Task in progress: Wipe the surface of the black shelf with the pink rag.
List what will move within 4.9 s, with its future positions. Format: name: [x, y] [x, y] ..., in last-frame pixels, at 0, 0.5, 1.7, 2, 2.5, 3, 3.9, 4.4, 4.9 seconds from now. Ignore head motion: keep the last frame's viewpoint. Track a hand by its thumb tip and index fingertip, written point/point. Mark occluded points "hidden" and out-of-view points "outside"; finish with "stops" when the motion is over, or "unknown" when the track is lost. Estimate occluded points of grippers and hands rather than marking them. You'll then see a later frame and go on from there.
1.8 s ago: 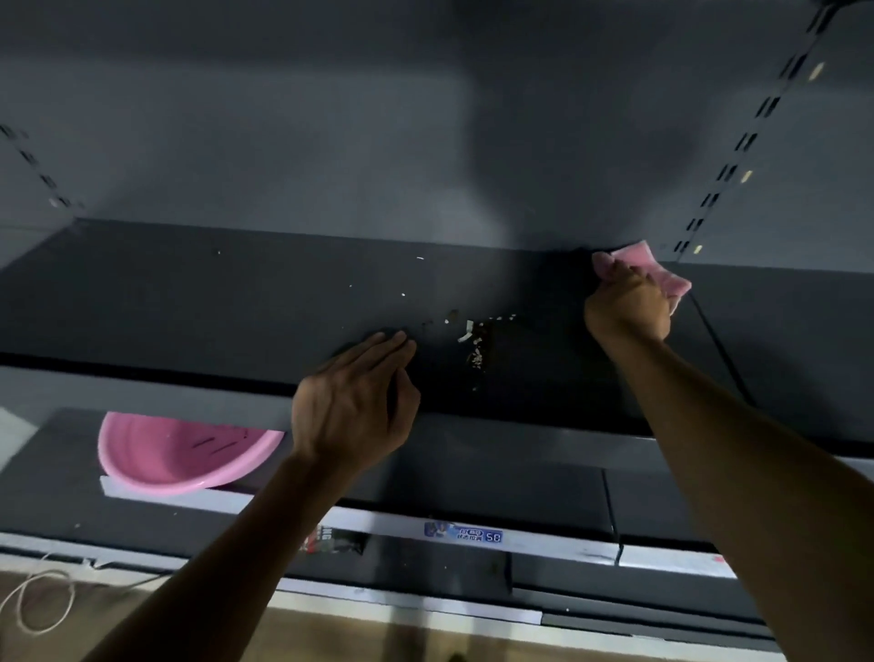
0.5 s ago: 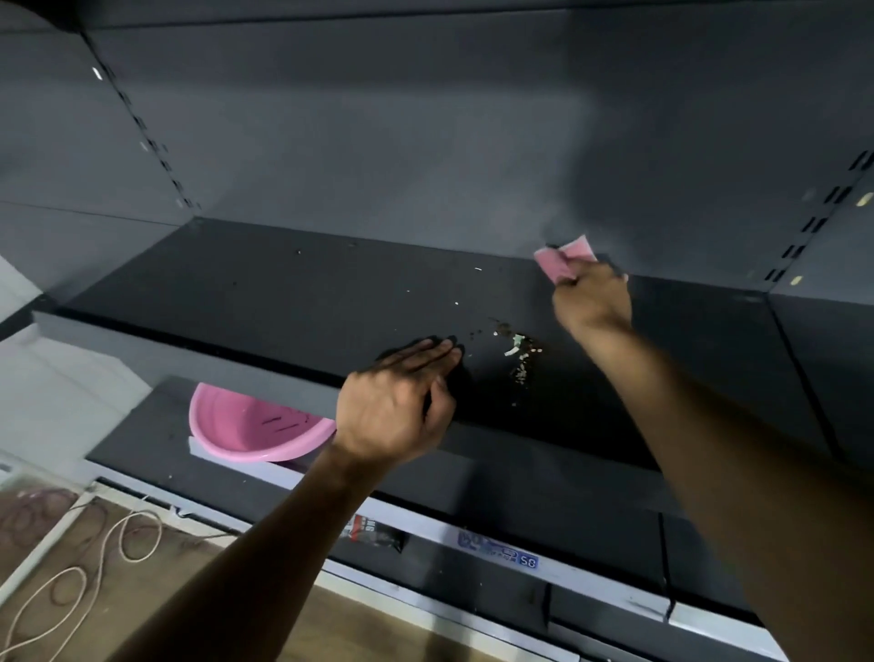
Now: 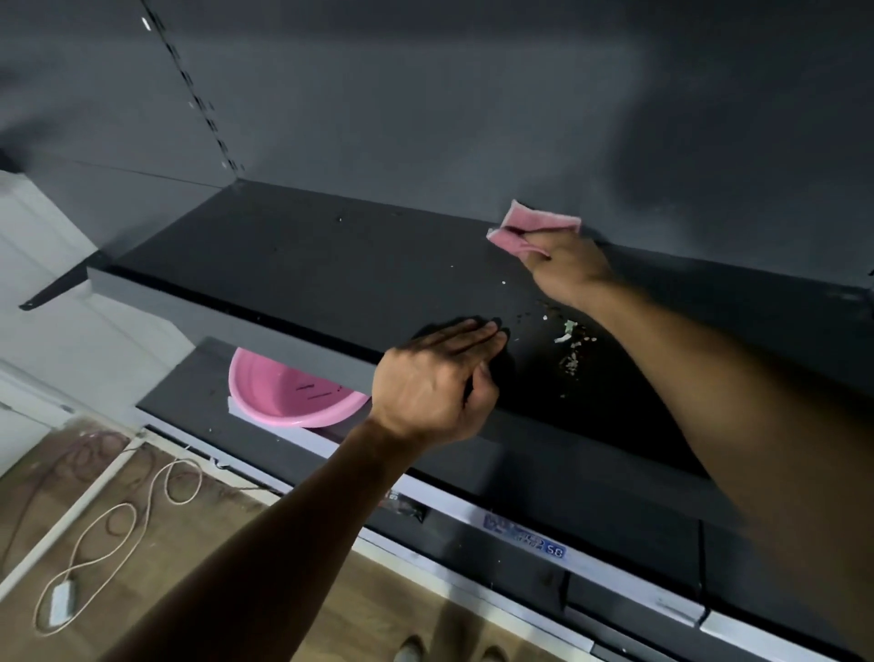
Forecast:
pink rag: [529, 228] [538, 293] [685, 322] [625, 324] [531, 320] [532, 289] [469, 335] [510, 285] [519, 304]
small pile of debris: [571, 341] [571, 341] [571, 341] [567, 343] [506, 332] [445, 322] stops
left hand: [480, 362]/[499, 338] [482, 364]/[502, 340] [476, 358]/[492, 340] [475, 353]/[484, 325] [359, 322]/[368, 301] [347, 327]/[362, 307] stops
right hand: [510, 240]/[501, 243] [547, 307]/[531, 296] [657, 340]/[652, 327] [597, 347]/[607, 346] [505, 340]/[512, 330] [529, 280]/[541, 318] [430, 336]/[427, 322] [516, 273]/[502, 307] [475, 306]/[507, 308]

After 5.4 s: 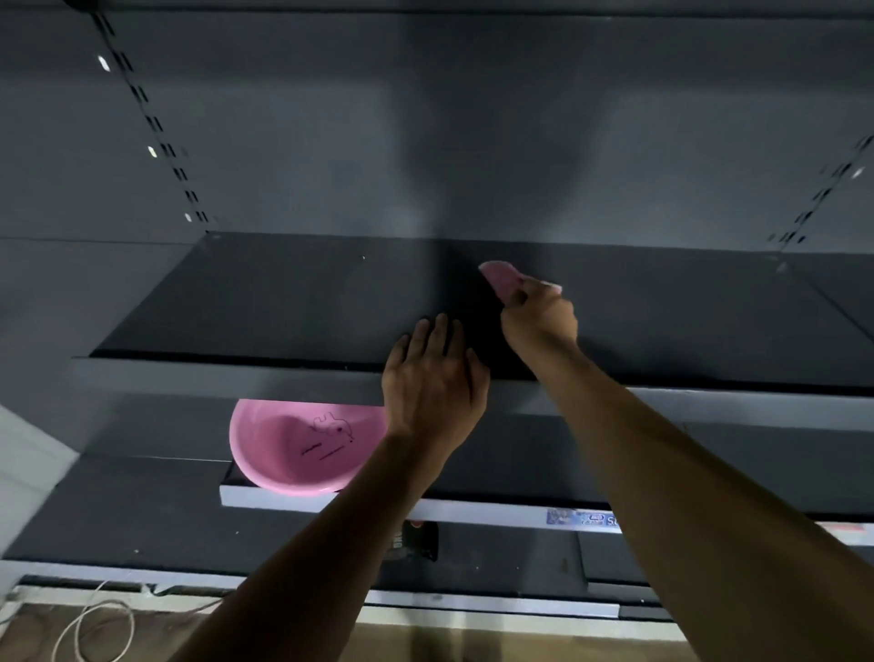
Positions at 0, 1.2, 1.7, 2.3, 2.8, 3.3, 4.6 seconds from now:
pink rag: [508, 280] [562, 309] [509, 298] [495, 269] [476, 320] [454, 292] [439, 231]
small pile of debris: [535, 328] [535, 328] [535, 328] [535, 328] [443, 301] hidden [425, 303]
left hand: [465, 351]/[450, 332] [462, 352]/[452, 327] [385, 334]/[381, 336] [377, 343]/[377, 341] [376, 343]/[371, 340] [380, 349]/[375, 341] [377, 332]/[380, 317]
right hand: [522, 294]/[515, 289] [534, 326]/[533, 323] [480, 313]/[470, 301] [498, 295]/[507, 300] [448, 336]/[452, 339] [429, 316]/[420, 308] [430, 239]/[426, 237]

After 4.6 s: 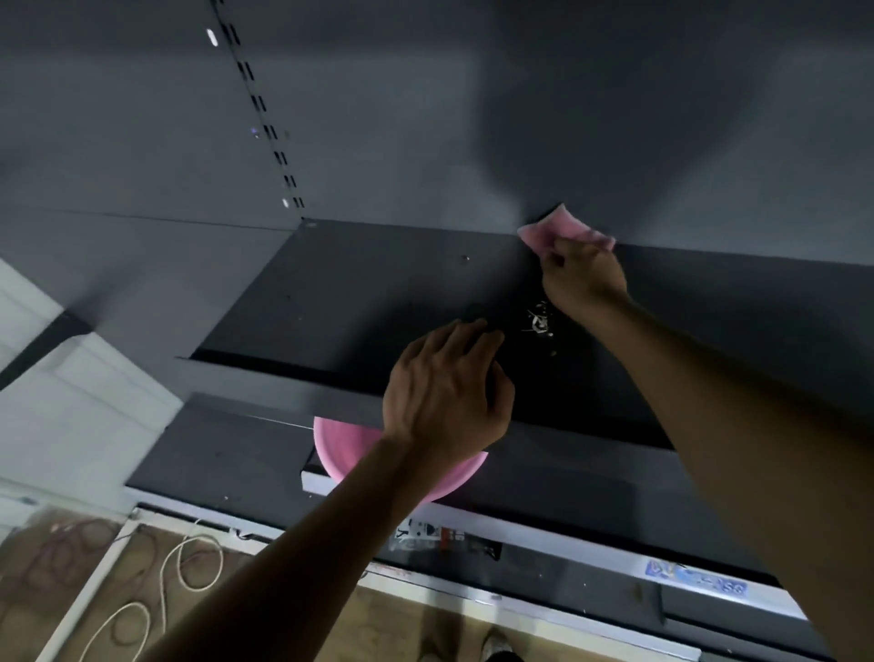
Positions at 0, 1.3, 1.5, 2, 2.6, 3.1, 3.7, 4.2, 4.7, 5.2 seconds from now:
pink rag: [563, 232] [482, 226] [480, 235] [505, 287] [524, 267] [570, 258] [593, 306] [526, 315] [497, 297] [561, 340]
small pile of debris: [541, 322] [541, 322] [541, 322] [541, 322] [541, 322] [541, 322] [538, 336] [538, 312] [538, 304] [538, 304]
left hand: [490, 362]/[490, 338] [492, 362]/[497, 333] [495, 364]/[498, 335] [492, 363]/[494, 334] [489, 362]/[493, 337] [490, 367]/[494, 344] [379, 350]/[385, 321] [350, 358]/[359, 337] [346, 357]/[354, 341] [342, 353]/[359, 330]
right hand: [553, 242]/[544, 237] [474, 222]/[471, 231] [463, 228]/[461, 235] [517, 301]/[507, 300] [552, 281]/[542, 279] [606, 264]/[602, 288] [562, 320]/[575, 324] [493, 336]/[510, 341] [482, 277]/[527, 318] [521, 363]/[536, 354]

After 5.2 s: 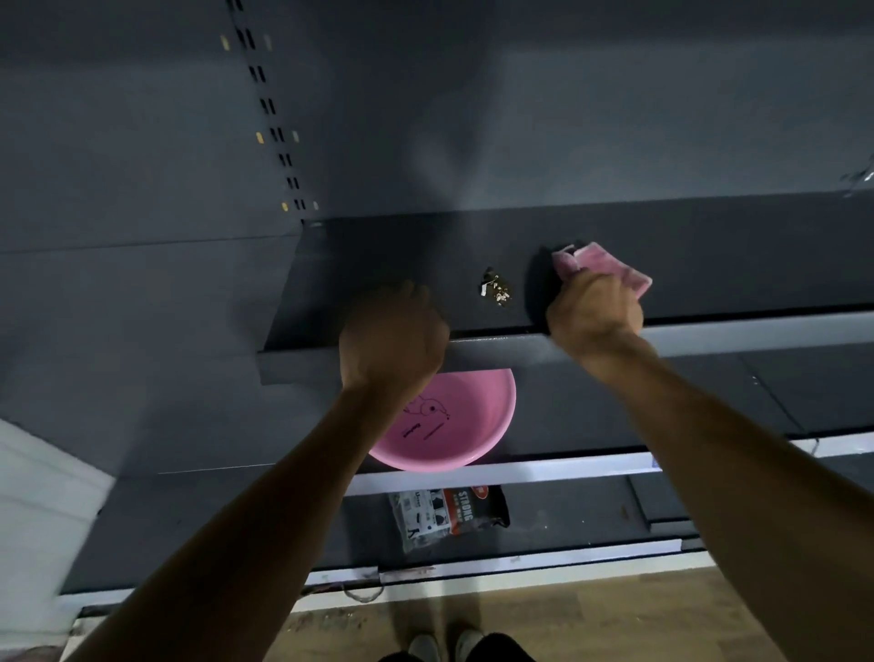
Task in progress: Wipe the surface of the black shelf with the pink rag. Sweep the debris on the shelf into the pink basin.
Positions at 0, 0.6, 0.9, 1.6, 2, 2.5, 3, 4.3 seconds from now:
pink rag: [599, 265] [543, 268] [492, 265] [494, 231] [457, 255] [366, 277] [441, 276] [411, 290]
small pile of debris: [494, 287] [494, 287] [494, 287] [494, 287] [494, 287] [372, 307] stops
left hand: [424, 313]/[417, 298] [412, 312]/[400, 294] [334, 311]/[328, 297] [320, 317]/[320, 302] [319, 318]/[318, 300] [322, 316]/[323, 297] [319, 319]/[316, 304] [382, 451]/[366, 427]
right hand: [574, 289]/[574, 285] [506, 283]/[512, 275] [459, 284]/[467, 273] [495, 213]/[517, 246] [430, 263]/[438, 254] [380, 282]/[357, 266] [453, 290]/[460, 282] [393, 308]/[412, 311]

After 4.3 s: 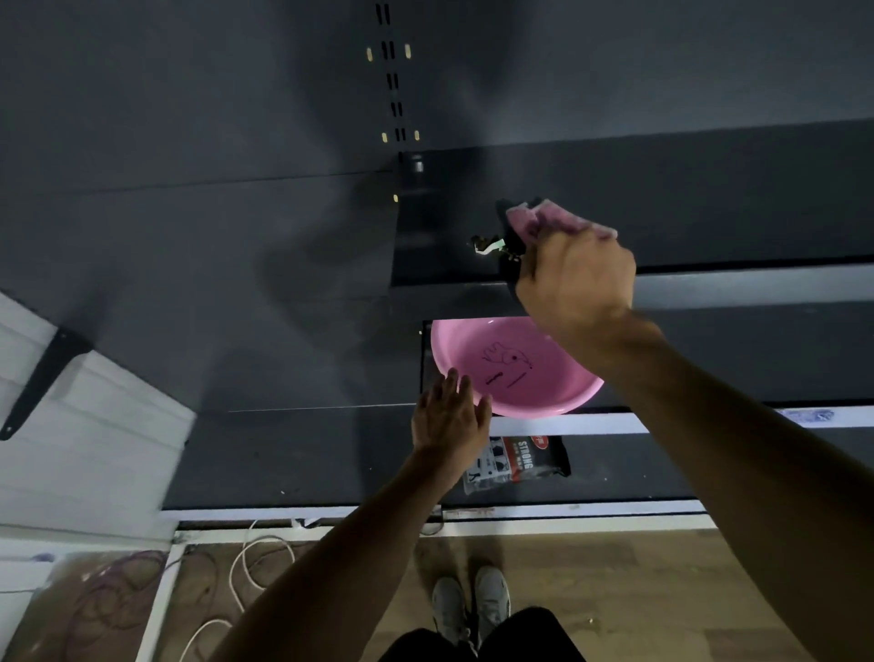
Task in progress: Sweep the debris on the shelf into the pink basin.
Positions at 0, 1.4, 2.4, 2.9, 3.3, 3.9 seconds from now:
pink rag: [556, 221] [554, 218] [535, 216] [556, 217] [502, 217] [366, 225]
pink plastic basin: [516, 360] [479, 366] [373, 345] [360, 327] stops
small pile of debris: [492, 247] [492, 247] [492, 247] [488, 247] [438, 282] [360, 336]
left hand: [488, 395]/[464, 372] [427, 399]/[421, 388] [300, 397]/[303, 383] [285, 380]/[289, 369] [279, 367]/[284, 354] [278, 370]/[283, 358]
right hand: [536, 240]/[550, 246] [531, 242]/[547, 248] [537, 233]/[552, 231] [515, 238]/[519, 225] [458, 232]/[464, 228] [384, 234]/[393, 227]

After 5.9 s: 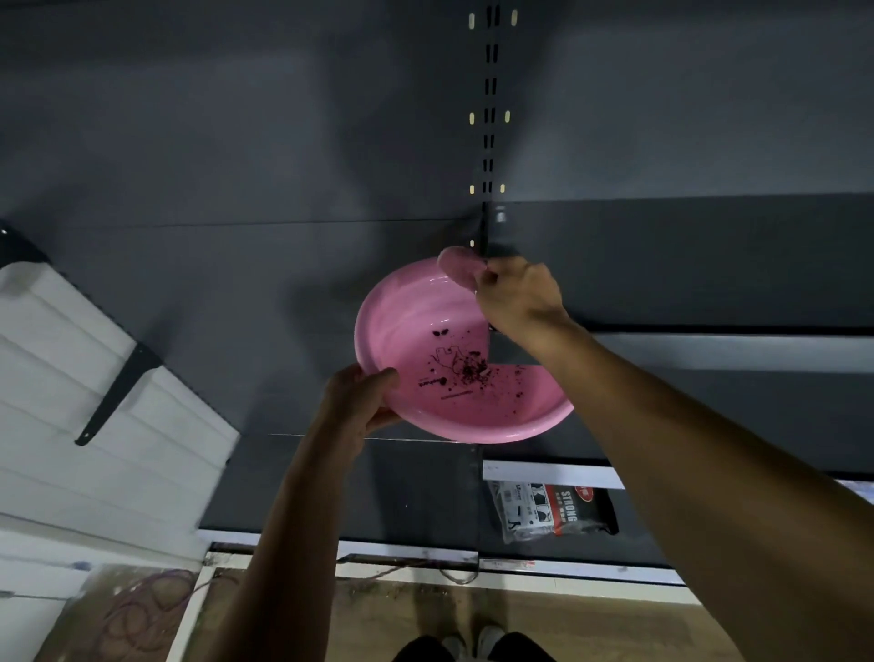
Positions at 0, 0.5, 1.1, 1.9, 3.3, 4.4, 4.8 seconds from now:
pink rag: [463, 266] [487, 246] [585, 226] [489, 216] [422, 308] [592, 419] [637, 417]
pink plastic basin: [462, 352] [464, 355] [467, 349] [469, 357] [488, 437] [575, 450] [590, 433]
small pile of debris: [468, 369] [467, 372] [469, 364] [472, 367] [491, 449] [574, 462] [592, 448]
left hand: [398, 383]/[393, 373] [389, 385]/[387, 374] [394, 379]/[391, 369] [394, 388]/[390, 371] [405, 470]/[402, 450] [510, 489]/[498, 473] [547, 479]/[531, 465]
right hand: [492, 263]/[486, 285] [512, 244]/[498, 262] [583, 225]/[591, 234] [494, 212]/[488, 206] [454, 291]/[465, 320] [632, 411]/[614, 415] [675, 409]/[681, 437]

